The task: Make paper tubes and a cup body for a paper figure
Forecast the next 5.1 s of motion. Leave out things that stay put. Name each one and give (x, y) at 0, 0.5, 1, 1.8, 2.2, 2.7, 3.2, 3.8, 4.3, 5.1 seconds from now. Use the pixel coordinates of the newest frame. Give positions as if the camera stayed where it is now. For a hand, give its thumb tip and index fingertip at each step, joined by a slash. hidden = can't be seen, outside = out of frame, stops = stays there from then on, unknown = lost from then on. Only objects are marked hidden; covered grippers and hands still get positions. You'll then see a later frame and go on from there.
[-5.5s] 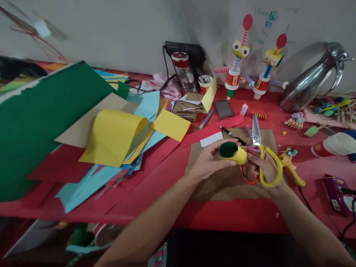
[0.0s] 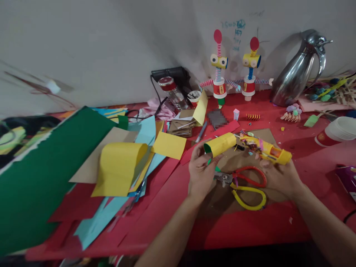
yellow hot glue gun: (269, 151) (264, 150) (264, 149) (264, 147) (264, 148) (263, 152) (264, 150) (262, 150) (266, 154) (258, 155)
left hand: (220, 153)/(220, 153) (215, 156)/(220, 157) (214, 157)/(218, 154) (215, 159)/(223, 162) (215, 159)/(223, 163) (214, 159)/(219, 163) (215, 160)/(219, 165) (215, 159)/(221, 165) (218, 156)/(220, 158) (225, 154)/(223, 152)
right hand: (258, 159)/(257, 162) (258, 160)/(264, 167) (258, 158)/(265, 165) (258, 155)/(268, 164) (257, 154)/(263, 162) (255, 161)/(254, 163) (257, 159)/(259, 164) (255, 158)/(260, 163) (260, 162)/(268, 171) (251, 160)/(254, 163)

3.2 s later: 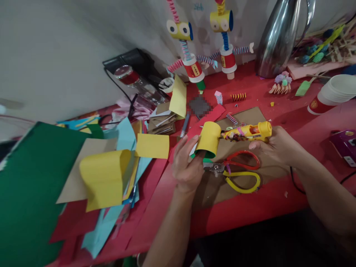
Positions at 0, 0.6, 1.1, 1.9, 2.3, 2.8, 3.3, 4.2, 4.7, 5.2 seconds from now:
yellow paper tube with green lining: (209, 139) (208, 139) (206, 137) (207, 136) (206, 135) (206, 135) (204, 135) (165, 130) (146, 130) (142, 133)
yellow hot glue gun: (250, 132) (249, 132) (251, 136) (245, 138) (248, 137) (243, 139) (249, 132) (297, 127) stops
long red paper strip: (197, 128) (197, 128) (197, 128) (197, 128) (197, 128) (197, 128) (197, 128) (197, 128) (192, 133) (210, 132)
left hand: (200, 152)/(206, 156) (200, 151)/(208, 156) (204, 147)/(206, 149) (209, 144)/(207, 142) (208, 143)/(205, 138) (208, 144)/(205, 139) (206, 143)/(203, 140) (169, 137)/(166, 138) (149, 137)/(148, 136) (146, 144)/(148, 142)
right hand: (242, 144)/(247, 148) (240, 142)/(249, 146) (244, 147)/(257, 154) (238, 146)/(242, 147) (242, 146)/(243, 146) (236, 146)/(241, 148) (243, 141)/(244, 142) (239, 138)/(231, 140) (204, 123)/(201, 127) unknown

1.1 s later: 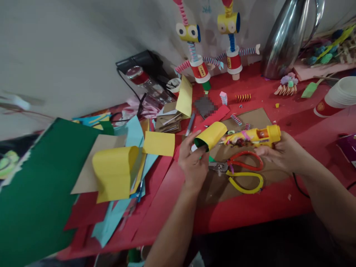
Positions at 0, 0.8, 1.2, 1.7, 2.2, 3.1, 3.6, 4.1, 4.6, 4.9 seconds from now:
yellow paper tube with green lining: (211, 136) (212, 135) (211, 135) (211, 135) (209, 135) (172, 129) (155, 128) (152, 131) (220, 142) (220, 144)
yellow hot glue gun: (256, 136) (248, 139) (251, 138) (245, 140) (252, 133) (302, 129) stops
long red paper strip: (203, 125) (203, 125) (203, 125) (203, 125) (203, 125) (203, 125) (197, 132) (215, 132) (241, 131) (223, 136)
left hand: (208, 146)/(211, 148) (213, 143)/(212, 141) (213, 143)/(209, 138) (213, 144)/(210, 139) (210, 142)/(208, 139) (176, 136)/(173, 136) (158, 135)/(156, 134) (155, 142)/(157, 139) (221, 149)/(216, 146) (221, 149)/(217, 145)
right hand: (248, 148)/(261, 155) (242, 146)/(246, 148) (246, 147)/(247, 147) (240, 146)/(245, 149) (247, 141)/(248, 142) (243, 139)/(235, 141) (209, 123)/(205, 126) unknown

